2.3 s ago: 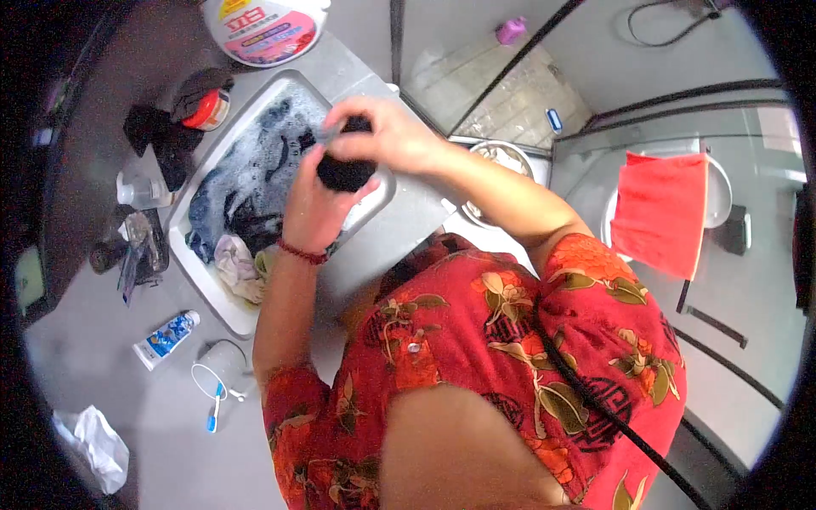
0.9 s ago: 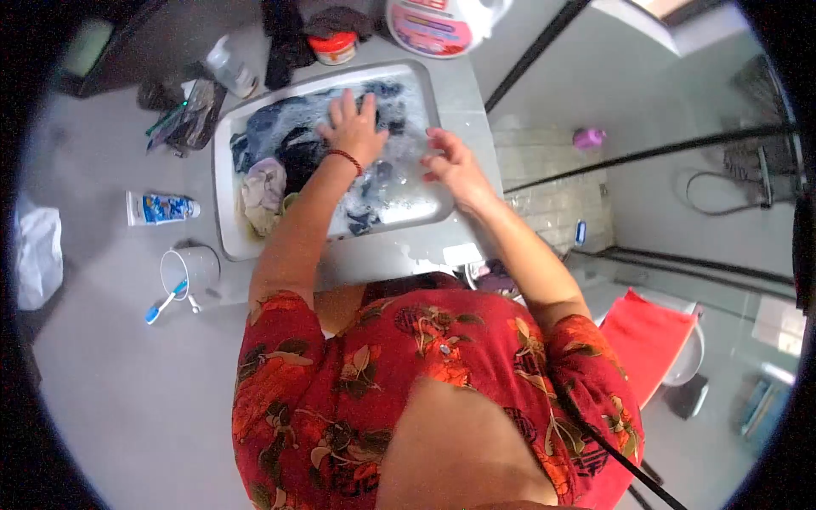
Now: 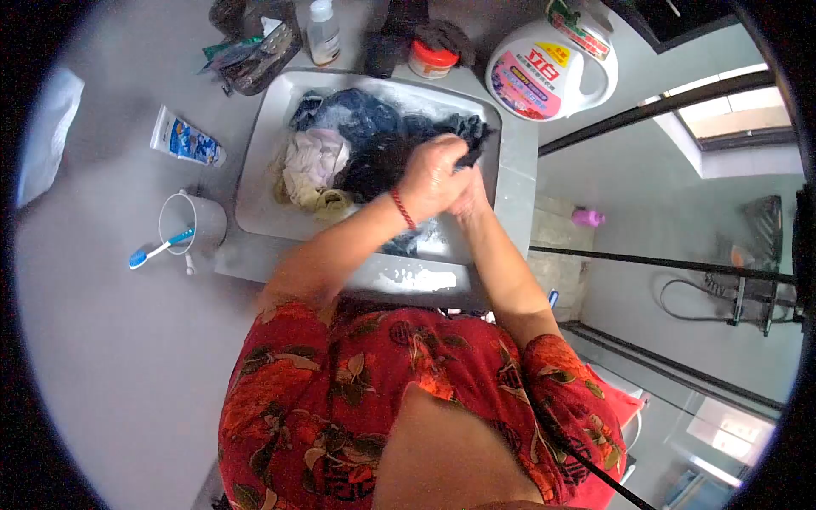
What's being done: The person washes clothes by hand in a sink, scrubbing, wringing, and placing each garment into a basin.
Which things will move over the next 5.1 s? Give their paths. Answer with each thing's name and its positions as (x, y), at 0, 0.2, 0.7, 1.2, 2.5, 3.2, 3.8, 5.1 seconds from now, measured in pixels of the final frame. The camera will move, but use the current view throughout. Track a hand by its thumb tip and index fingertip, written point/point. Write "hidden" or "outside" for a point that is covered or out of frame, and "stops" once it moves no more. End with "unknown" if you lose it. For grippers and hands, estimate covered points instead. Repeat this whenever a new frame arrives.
black garment: (389, 156) (412, 158) (467, 126) (420, 169) (444, 188) (414, 155) (423, 185) (411, 164)
left hand: (463, 165)/(460, 156) (480, 173)/(476, 142) (425, 185)/(434, 157) (374, 139)/(368, 133) (450, 174)/(455, 169) (390, 155)/(393, 128) (408, 169)/(416, 158) (387, 178)/(408, 161)
right hand: (463, 143)/(440, 142) (481, 134)/(456, 127) (518, 102)/(486, 84) (504, 153)/(477, 154) (460, 156)/(437, 158) (438, 178)/(455, 151) (438, 157)/(427, 153) (419, 190)/(420, 167)

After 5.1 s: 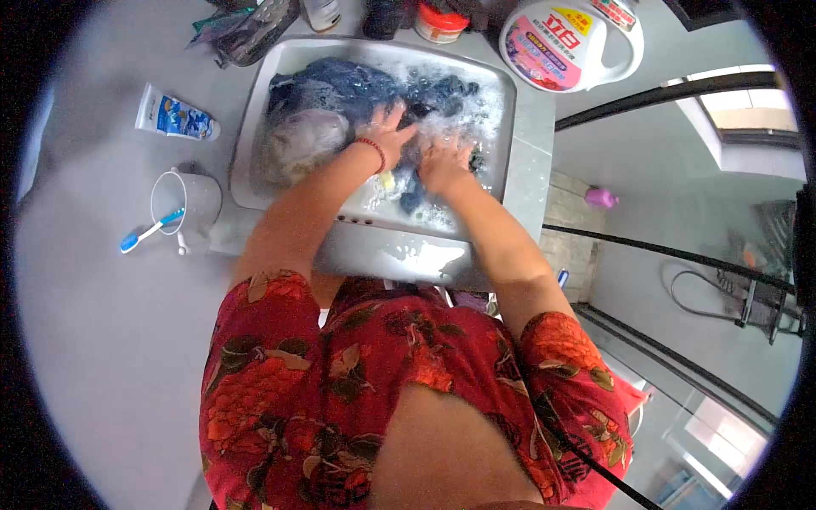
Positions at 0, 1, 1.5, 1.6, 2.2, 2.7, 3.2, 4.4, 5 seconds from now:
black garment: (418, 134) (420, 136) (432, 89) (440, 99) (420, 105) (427, 124) (418, 126) (452, 107) (434, 124)
left hand: (392, 148)/(414, 130) (550, 103)/(620, 103) (381, 115)/(374, 43) (419, 154)/(408, 61) (421, 121)/(421, 99) (397, 99)/(407, 82) (356, 88)/(380, 78) (446, 105)/(437, 95) (383, 93)/(399, 100)
right hand: (426, 161)/(428, 136) (415, 144)/(472, 82) (467, 106)/(474, 78) (454, 110)/(458, 79) (398, 142)/(445, 87) (424, 143)/(410, 139) (450, 133)/(371, 152) (472, 83)/(453, 84) (371, 133)/(382, 124)

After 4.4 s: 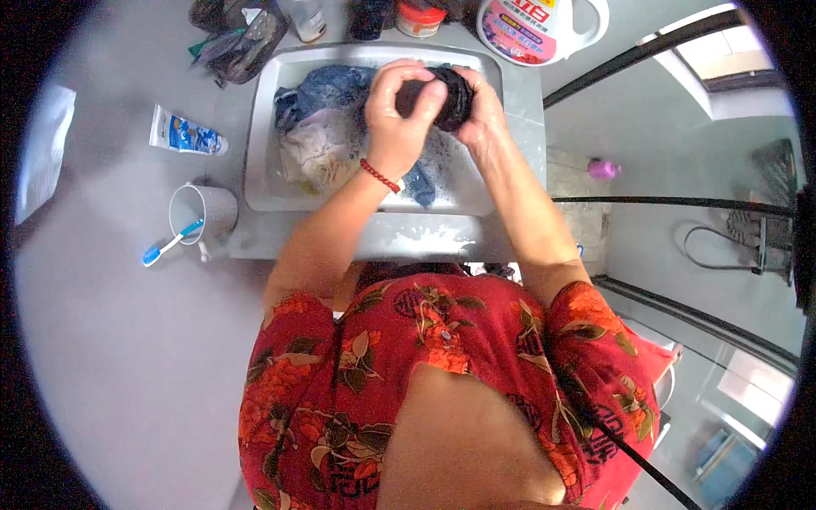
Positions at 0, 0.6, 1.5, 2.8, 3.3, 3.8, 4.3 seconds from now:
black garment: (444, 98) (430, 116) (409, 143) (501, 276) (501, 276) hidden hidden
blue denim shorts: (329, 96) (329, 96) (329, 96) (329, 96) (329, 96) (364, 109) (409, 105)
left hand: (436, 85)/(426, 77) (378, 86)/(393, 90) (427, 116)/(435, 126) (585, 294)/(591, 286) (484, 153)/(488, 128) (367, 106)/(364, 85) (401, 77)/(390, 71)
right hand: (457, 66)/(440, 70) (372, 118)/(381, 108) (457, 148)/(461, 117) (592, 290)/(588, 285) (525, 190)/(520, 171) (413, 174)/(420, 154) (428, 155)/(446, 127)

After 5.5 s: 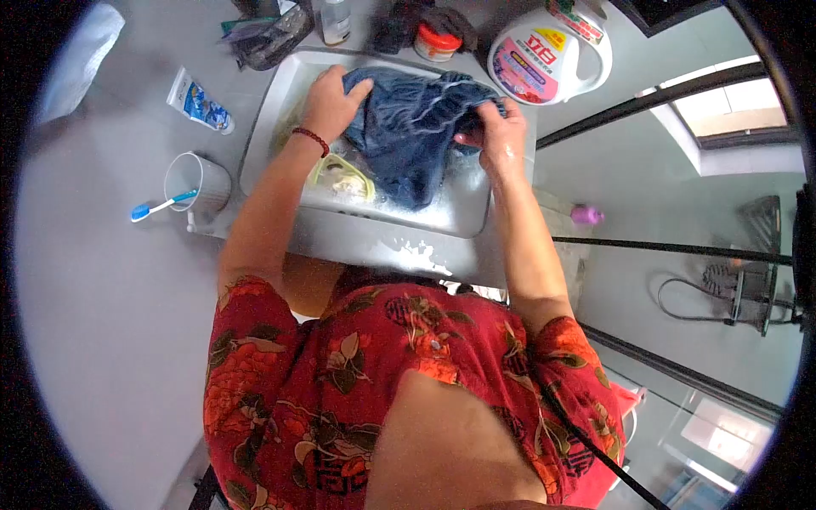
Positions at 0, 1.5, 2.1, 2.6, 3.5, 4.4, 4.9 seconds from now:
blue denim shorts: (408, 130) (428, 140) (416, 133) (403, 125) (414, 146) (399, 153) (405, 181)
left hand: (371, 82)/(348, 76) (445, 127)/(432, 93) (409, 90)/(392, 76) (403, 155)/(402, 106) (426, 152)/(430, 141) (386, 127)/(385, 96) (394, 124)/(393, 115)
right hand: (477, 102)/(475, 98) (470, 120)/(439, 118) (442, 122)/(433, 124) (425, 150)/(439, 122) (465, 113)/(422, 115) (443, 131)/(462, 107) (418, 130)/(421, 111)

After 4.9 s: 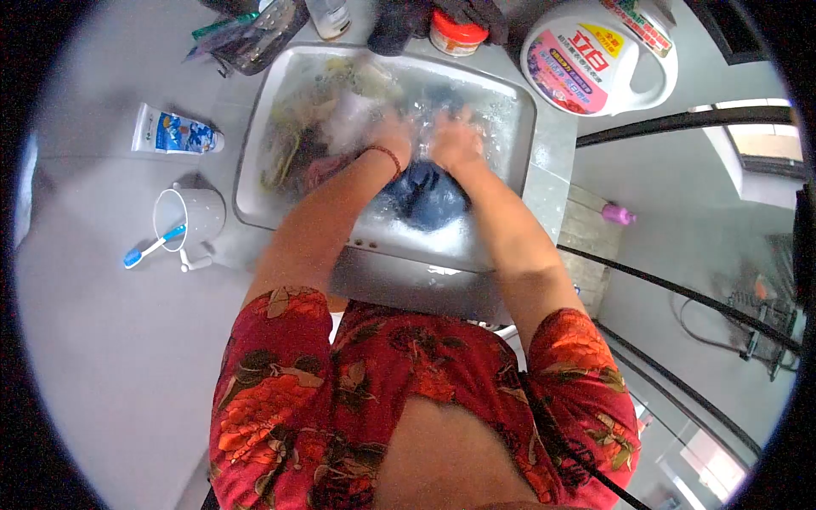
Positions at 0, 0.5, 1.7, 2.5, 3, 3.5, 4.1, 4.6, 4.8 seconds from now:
blue denim shorts: (425, 181) (427, 168) (386, 222) (395, 146) (401, 145) (407, 139) (425, 149) (407, 173) (409, 176)
left hand: (408, 129)/(407, 116) (394, 145)/(391, 98) (194, 42)/(166, 4) (370, 186)/(383, 129) (372, 151)/(379, 128) (364, 151)/(366, 127) (371, 160)/(363, 118) (374, 218)/(381, 184) (398, 221)/(383, 172)
right hand: (436, 137)/(440, 113) (461, 147)/(470, 128) (714, 82)/(765, 104) (422, 186)/(433, 152) (421, 163)/(428, 139) (424, 162)/(443, 137) (480, 144)/(506, 106) (455, 200)/(471, 168) (453, 195)/(468, 164)

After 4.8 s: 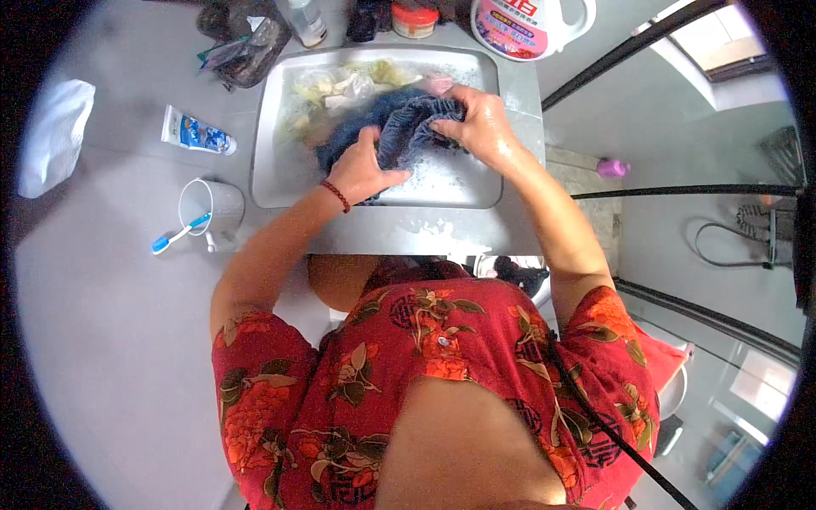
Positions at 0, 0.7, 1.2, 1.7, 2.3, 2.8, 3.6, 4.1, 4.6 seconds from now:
blue denim shorts: (398, 127) (417, 103) (438, 85) (416, 63) (427, 88) (426, 137) (414, 163) (447, 109) (452, 105)
left hand: (398, 172)/(377, 136) (385, 59)/(381, 39) outside (433, 90)/(426, 30) (452, 124)/(392, 55) (424, 134)/(414, 44) (414, 97)/(398, 90) (366, 143)/(409, 173) (381, 82)/(405, 75)
right hand: (435, 128)/(442, 104) (414, 145)/(460, 52) outside outside (404, 166)/(427, 55) (445, 168)/(396, 134) (385, 150)/(410, 100) (494, 57)/(479, 53) (474, 171)/(460, 112)

